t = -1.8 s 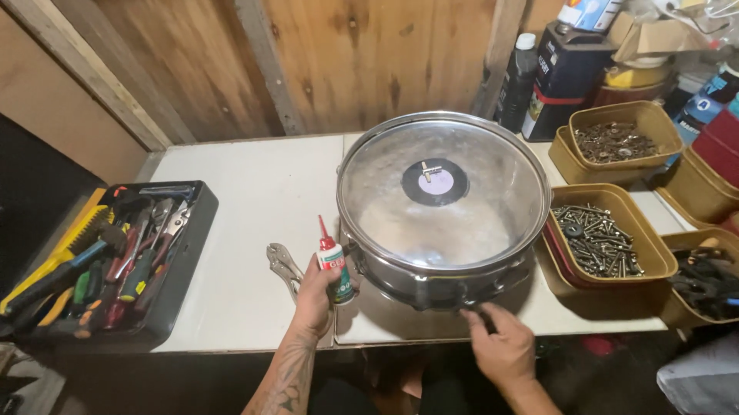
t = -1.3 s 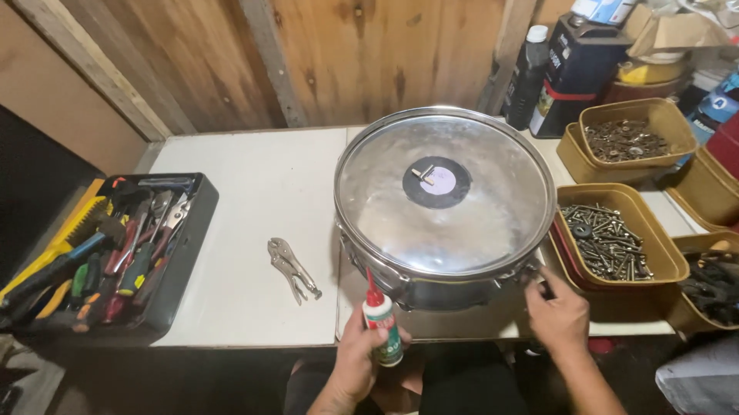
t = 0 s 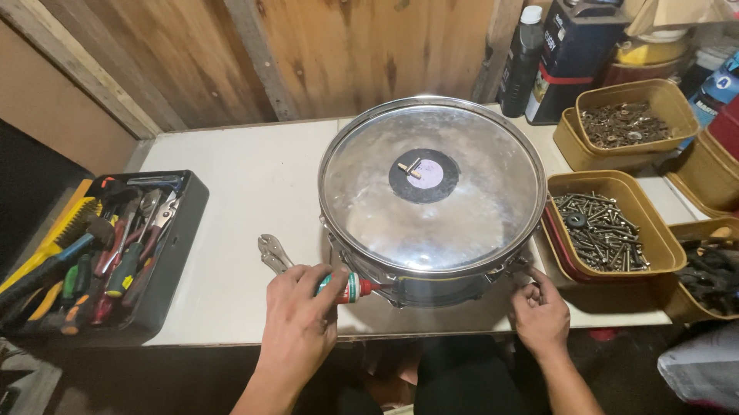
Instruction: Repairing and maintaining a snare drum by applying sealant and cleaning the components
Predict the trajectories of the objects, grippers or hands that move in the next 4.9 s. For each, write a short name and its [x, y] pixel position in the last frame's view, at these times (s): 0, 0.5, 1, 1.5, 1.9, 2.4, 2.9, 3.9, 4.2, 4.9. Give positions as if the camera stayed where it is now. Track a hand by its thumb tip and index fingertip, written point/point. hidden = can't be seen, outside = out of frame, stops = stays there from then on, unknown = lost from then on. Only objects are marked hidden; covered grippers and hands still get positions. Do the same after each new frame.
chrome snare drum: [432, 202] [432, 202] [432, 202] [432, 202] [434, 205] [447, 219] [428, 199] [420, 191] stops
small sealant bottle with red nozzle: [346, 287] [346, 288] [301, 296] [324, 266] [321, 257] [336, 299] [351, 303] [343, 289] [342, 280] [345, 275]
chrome drum hoop: [432, 186] [432, 186] [432, 186] [432, 186] [433, 186] [447, 206] [426, 180] [419, 172] stops
left hand: [318, 316]/[344, 272] [317, 315]/[344, 274] [318, 310]/[300, 281] [338, 274]/[323, 253] [330, 264]/[321, 241] [344, 310]/[346, 284] [359, 311]/[357, 285] [339, 309]/[341, 273] [330, 304]/[337, 264] [317, 303]/[342, 261]
right hand: [520, 291]/[527, 270] [520, 293]/[525, 271] [523, 298]/[544, 285] [386, 328]/[396, 284] [401, 319]/[406, 292] [440, 332]/[443, 316] [453, 293]/[461, 277] [478, 273]/[483, 258] stops

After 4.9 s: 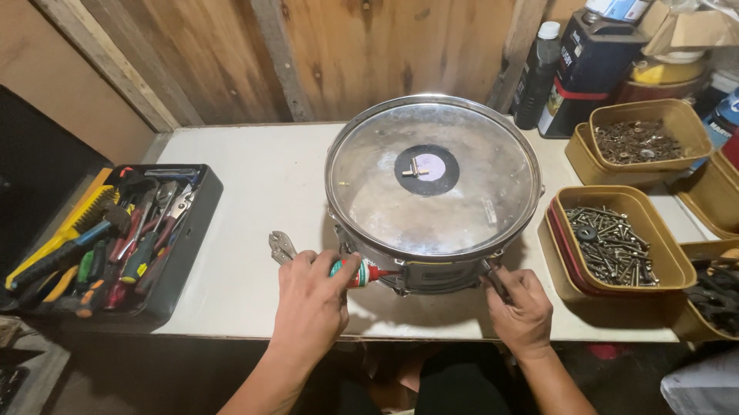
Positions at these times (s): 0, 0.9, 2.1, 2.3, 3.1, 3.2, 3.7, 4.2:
chrome snare drum: [433, 194] [429, 194] [417, 200] stops
small sealant bottle with red nozzle: [356, 272] [293, 288] [353, 318] [336, 298] [340, 273] [341, 273] [339, 274] [250, 297]
chrome drum hoop: [433, 176] [429, 175] [419, 182] stops
left hand: [327, 298]/[354, 258] [310, 297]/[290, 276] [375, 328]/[373, 296] [349, 310]/[342, 277] [320, 301]/[342, 259] [320, 302]/[342, 259] [319, 297]/[341, 260] [272, 308]/[251, 280]
right hand: [488, 282]/[493, 263] [412, 315]/[415, 294] [502, 288]/[510, 288] [505, 285]/[508, 292] [503, 282]/[506, 293] stops

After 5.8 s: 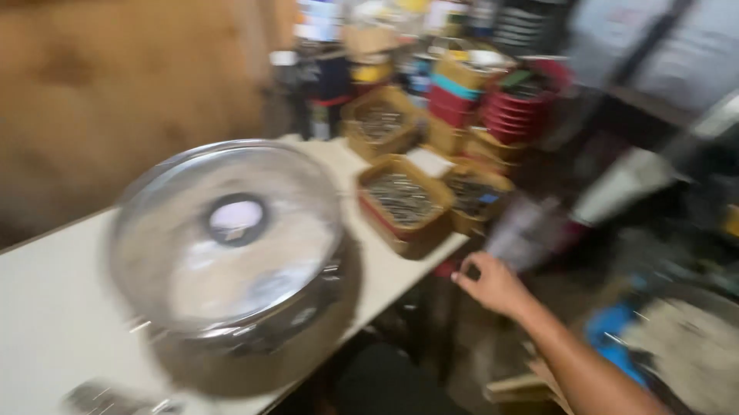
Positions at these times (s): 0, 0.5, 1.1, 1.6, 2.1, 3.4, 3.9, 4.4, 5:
beige cleaning rag: [688, 352] [702, 368] [551, 246] [345, 376] [327, 346] [341, 357] [354, 355] [346, 346] [347, 340]
right hand: [458, 278]/[462, 274] [694, 336]/[707, 352] [552, 262]/[513, 265] [369, 304]/[367, 307] [392, 239]/[391, 253] [354, 332]/[345, 332] [338, 295]/[340, 303] [338, 268]/[346, 273] [347, 257]/[349, 264]

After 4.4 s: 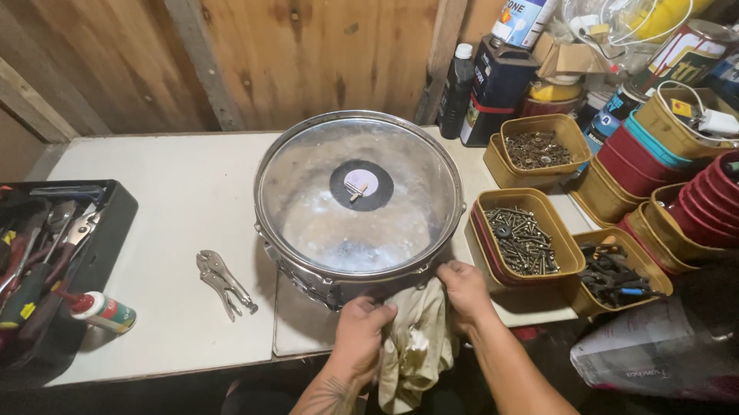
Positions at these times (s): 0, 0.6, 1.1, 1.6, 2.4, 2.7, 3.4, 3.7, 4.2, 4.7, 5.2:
chrome snare drum: [358, 210] [358, 210] [358, 210] [358, 210] [358, 210] [358, 210] [364, 212] [376, 213] [374, 219] stops
beige cleaning rag: [416, 344] [419, 339] [457, 323] [393, 353] [341, 352] [349, 362] [316, 347] [318, 343] [378, 359] [366, 342] [372, 341]
chrome drum hoop: [358, 195] [358, 195] [358, 195] [358, 195] [358, 195] [358, 195] [363, 194] [374, 194] [373, 205] stops
left hand: [396, 306]/[386, 310] [397, 302]/[395, 308] [435, 357]/[443, 356] [366, 352]/[372, 340] [314, 307]/[316, 319] [323, 291]/[318, 308] [282, 287]/[261, 253] [294, 299]/[282, 260] [343, 351]/[356, 348] [326, 328]/[323, 336] [333, 318]/[338, 306]
right hand: [435, 270]/[440, 278] [448, 264]/[446, 272] [497, 270]/[496, 271] [422, 304]/[425, 297] [364, 318]/[367, 317] [368, 334]/[378, 337] [353, 329]/[371, 297] [375, 331]/[398, 320] [434, 323]/[437, 304] [414, 324]/[406, 314] [418, 314]/[416, 307]

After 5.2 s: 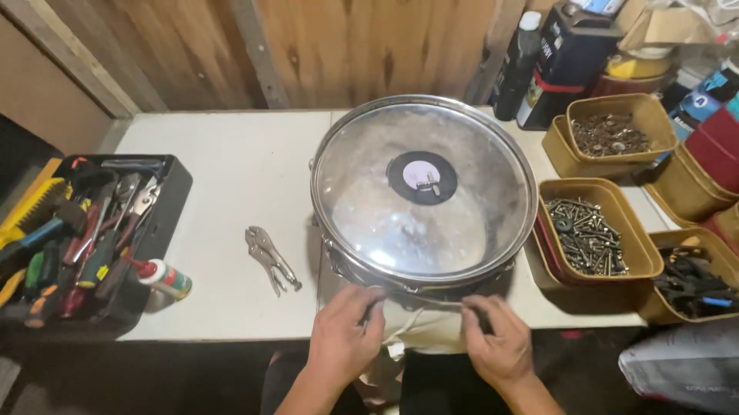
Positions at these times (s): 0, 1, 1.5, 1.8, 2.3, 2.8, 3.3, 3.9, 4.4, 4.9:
chrome snare drum: [424, 203] [424, 203] [426, 200] [423, 175] [423, 175] [423, 175] [423, 175] [423, 175] [431, 195] [437, 201]
beige cleaning rag: [416, 334] [403, 356] [377, 340] [430, 335] [382, 316] [378, 327] [378, 329] [390, 351] [411, 330] [485, 325]
chrome drum hoop: [424, 190] [424, 190] [426, 181] [424, 158] [424, 158] [424, 158] [424, 158] [424, 158] [432, 177] [441, 180]
left hand: [378, 308]/[382, 296] [366, 335]/[353, 339] [354, 297]/[328, 256] [407, 333]/[400, 303] [352, 230]/[351, 227] [354, 257]/[360, 243] [366, 276]/[360, 273] [365, 270]/[355, 259] [403, 296]/[388, 302] [487, 340]/[456, 328]
right hand: [465, 311]/[463, 303] [442, 332]/[444, 329] [430, 325]/[450, 316] [456, 313]/[464, 296] [426, 272]/[416, 260] [398, 291]/[396, 281] [387, 285]/[382, 254] [418, 346]/[413, 343] [432, 313]/[452, 310] [499, 304]/[500, 294]

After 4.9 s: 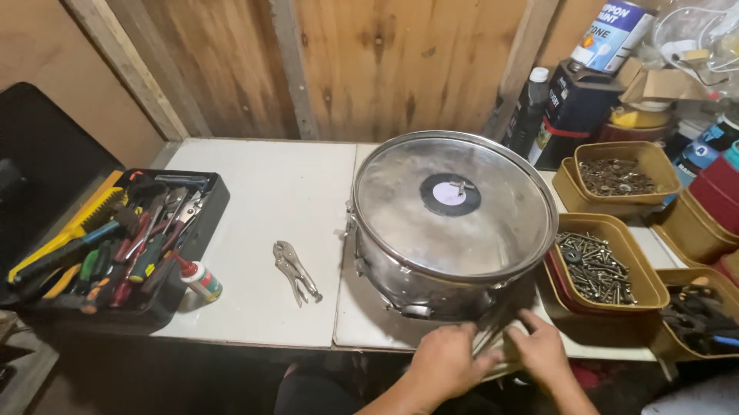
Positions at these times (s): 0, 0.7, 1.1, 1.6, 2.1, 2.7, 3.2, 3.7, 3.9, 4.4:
beige cleaning rag: [494, 346] [403, 374] [409, 368] [405, 331] [437, 339] [436, 324] [381, 345] [355, 332] [363, 325] [371, 323]
left hand: [496, 356]/[466, 344] outside/[349, 414] [363, 349]/[372, 349] [400, 274]/[399, 245] [420, 313]/[420, 285] [426, 276]/[424, 253] [345, 298]/[348, 295] [356, 232]/[358, 244] [373, 223]/[364, 240] [389, 222]/[359, 233]
right hand: [509, 328]/[510, 320] [447, 348]/[442, 333] [469, 354]/[465, 345] [452, 332]/[457, 323] [465, 327]/[468, 313] [461, 332]/[468, 325] [447, 358]/[444, 348] [559, 208]/[573, 211] [539, 195]/[556, 213] [544, 204]/[558, 198]

